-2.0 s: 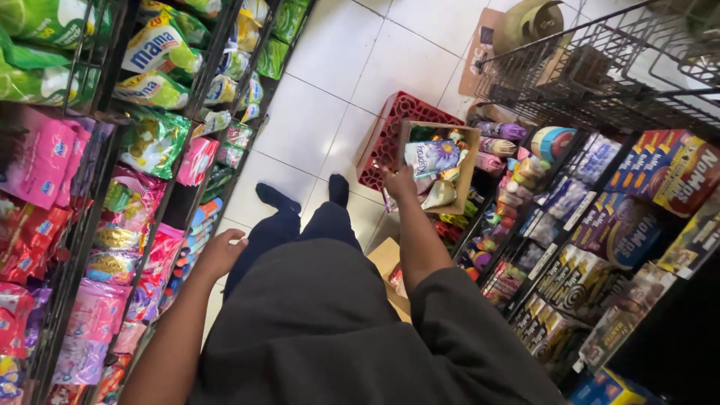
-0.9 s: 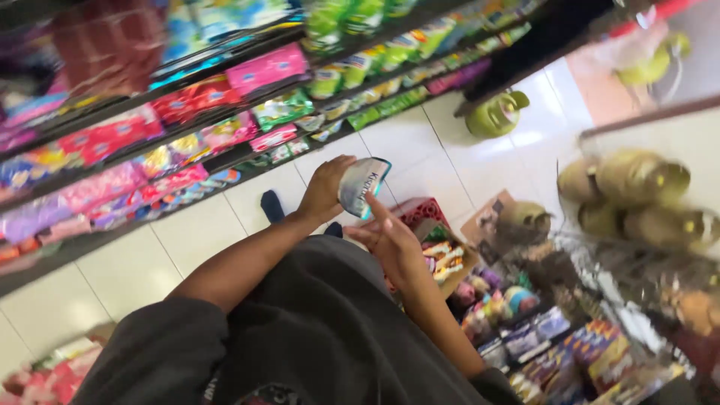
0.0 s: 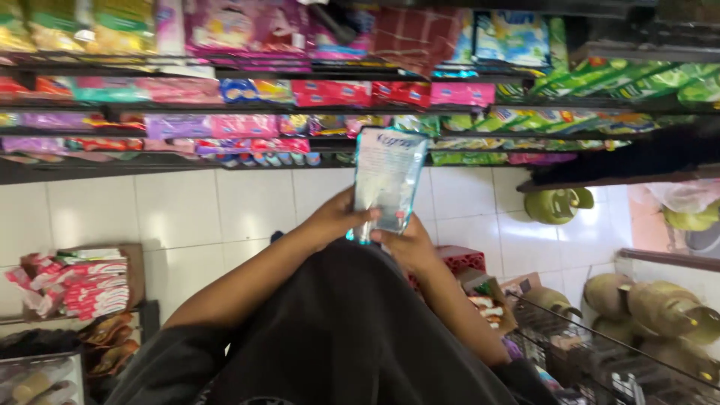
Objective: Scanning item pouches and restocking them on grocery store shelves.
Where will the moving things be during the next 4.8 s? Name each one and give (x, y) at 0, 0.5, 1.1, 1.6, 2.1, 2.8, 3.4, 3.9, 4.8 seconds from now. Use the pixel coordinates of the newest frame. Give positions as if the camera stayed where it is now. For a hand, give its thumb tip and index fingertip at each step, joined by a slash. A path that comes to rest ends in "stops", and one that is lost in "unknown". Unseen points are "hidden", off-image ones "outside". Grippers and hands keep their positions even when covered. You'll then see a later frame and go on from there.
blue Kispray pouch: (387, 180) (289, 174) (246, 152) (218, 139) (228, 138) (231, 148) (176, 148) (154, 136) (209, 157)
black barcode scanner: (333, 23) (333, 23) (333, 7) (346, 142) (354, 191) (360, 198) (289, 215) (296, 165) (344, 14)
left hand: (378, 213)/(380, 188) (276, 204)/(282, 177) (258, 205)/(238, 157) (246, 177)/(217, 143) (265, 176)/(234, 145) (268, 189)/(234, 154) (196, 193)/(177, 157) (163, 188)/(147, 147) (239, 199)/(207, 171)
right hand: (373, 233)/(371, 203) (290, 212)/(295, 189) (313, 16)/(343, 13) (344, 173)/(350, 153) (355, 219)/(358, 213) (361, 228)/(364, 228) (287, 245)/(291, 244) (299, 198)/(305, 179) (280, 148)/(272, 140)

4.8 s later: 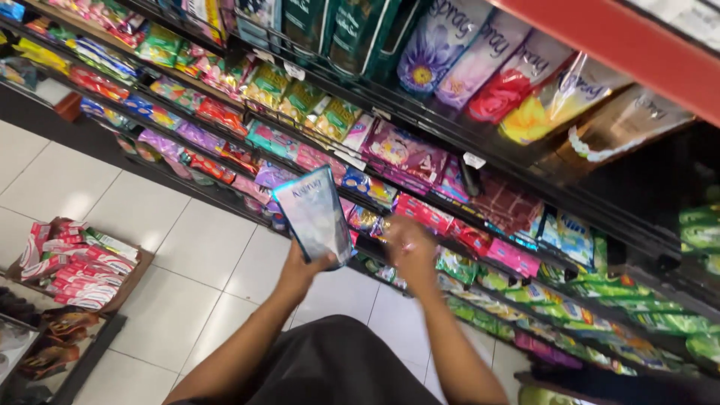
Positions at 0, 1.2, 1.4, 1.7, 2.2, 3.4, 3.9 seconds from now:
blue Kispray pouch: (315, 217) (501, 106) (491, 55) (476, 64) (446, 59) (437, 56) (421, 67)
left hand: (333, 258)/(317, 227) (360, 173)/(359, 125) (322, 184)/(325, 150) (294, 186)/(301, 158) (302, 169)/(309, 146) (361, 128)/(368, 99) (348, 258)/(361, 245)
right hand: (394, 235)/(393, 227) (454, 113)/(475, 94) (441, 77)/(472, 50) (435, 80)/(449, 75) (411, 78)/(428, 73) (393, 96)/(420, 90) (356, 286)/(358, 279)

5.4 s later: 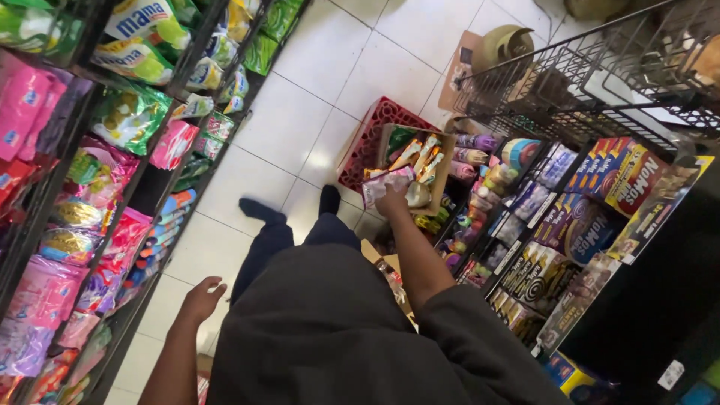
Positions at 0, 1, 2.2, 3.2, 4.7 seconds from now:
pink-purple Kispray pouch: (387, 186) (384, 184) (380, 187) (380, 186) outside
left hand: (226, 284)/(220, 278) (244, 259)/(239, 249) (272, 245)/(267, 236) (264, 284)/(260, 274) outside
right hand: (377, 197)/(388, 181) (384, 200)/(385, 198) (358, 205)/(358, 190) (359, 192)/(365, 199) outside/(57, 371)

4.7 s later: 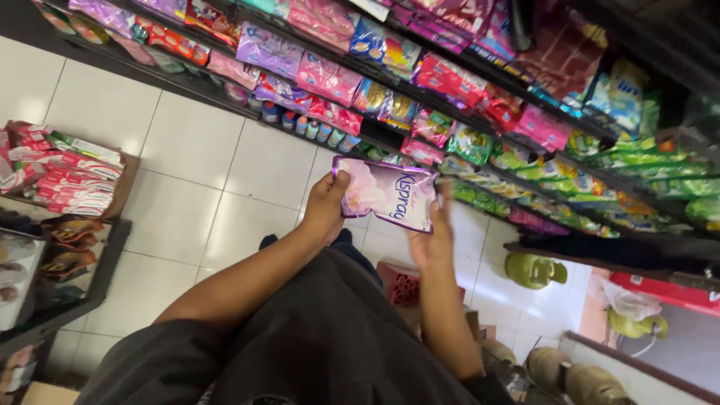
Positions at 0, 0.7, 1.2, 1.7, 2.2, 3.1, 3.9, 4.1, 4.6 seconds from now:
pink-purple Kispray pouch: (385, 194) (402, 162) (350, 169) (233, 98) (204, 71) (216, 61) (286, 55) (289, 57) (281, 72)
black barcode scanner: (521, 23) (521, 23) (544, 7) (374, 198) (316, 199) (317, 183) (431, 136) (505, 57) (527, 24)
left hand: (346, 174)/(359, 174) (432, 187)/(425, 162) (377, 189)/(350, 161) (272, 149)/(250, 102) (227, 110)/(229, 73) (236, 97)/(242, 68) (306, 92)/(310, 63) (305, 94)/(311, 68) (297, 114)/(302, 83)
right hand: (436, 205)/(444, 182) (463, 152)/(456, 139) (526, 24)/(548, 13) (355, 225)/(357, 212) (295, 221)/(305, 237) (297, 204)/(305, 220) (413, 162)/(420, 160) (480, 85)/(510, 56) (484, 28)/(514, 18)

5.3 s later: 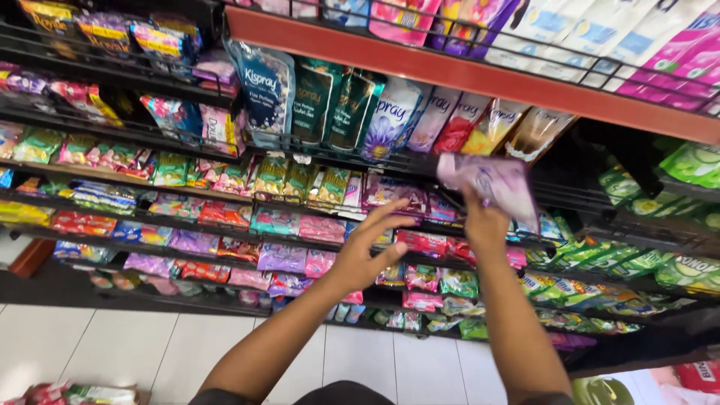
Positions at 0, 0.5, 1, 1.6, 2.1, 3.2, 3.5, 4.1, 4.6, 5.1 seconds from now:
pink-purple Kispray pouch: (491, 187) (443, 128) (420, 123) (422, 124) (420, 128) hidden hidden hidden hidden hidden
left hand: (406, 253)/(414, 223) (381, 237)/(385, 228) (375, 242)/(379, 236) (357, 244)/(362, 240) (351, 263)/(356, 258) outside outside (473, 380)/(467, 377) outside outside
right hand: (465, 188)/(470, 181) (438, 151)/(440, 150) (412, 148)/(411, 137) (413, 146)/(409, 141) (411, 156)/(418, 148) outside outside outside outside outside

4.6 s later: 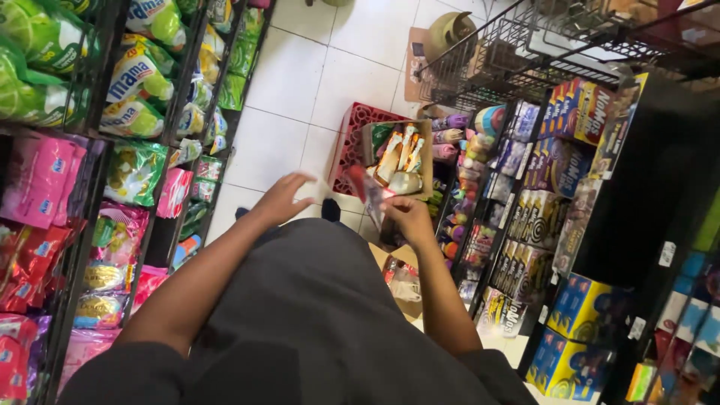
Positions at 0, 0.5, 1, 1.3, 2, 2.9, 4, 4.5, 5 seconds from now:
red Kispray pouch: (372, 197) (369, 196) (268, 213) (201, 271) outside outside outside outside outside
left hand: (313, 202)/(313, 180) (347, 225)/(348, 193) (300, 245)/(277, 219) (236, 284)/(214, 251) outside outside outside outside outside
right hand: (386, 206)/(386, 208) (440, 158)/(406, 153) (296, 244)/(283, 230) (246, 293)/(217, 280) outside outside outside outside outside

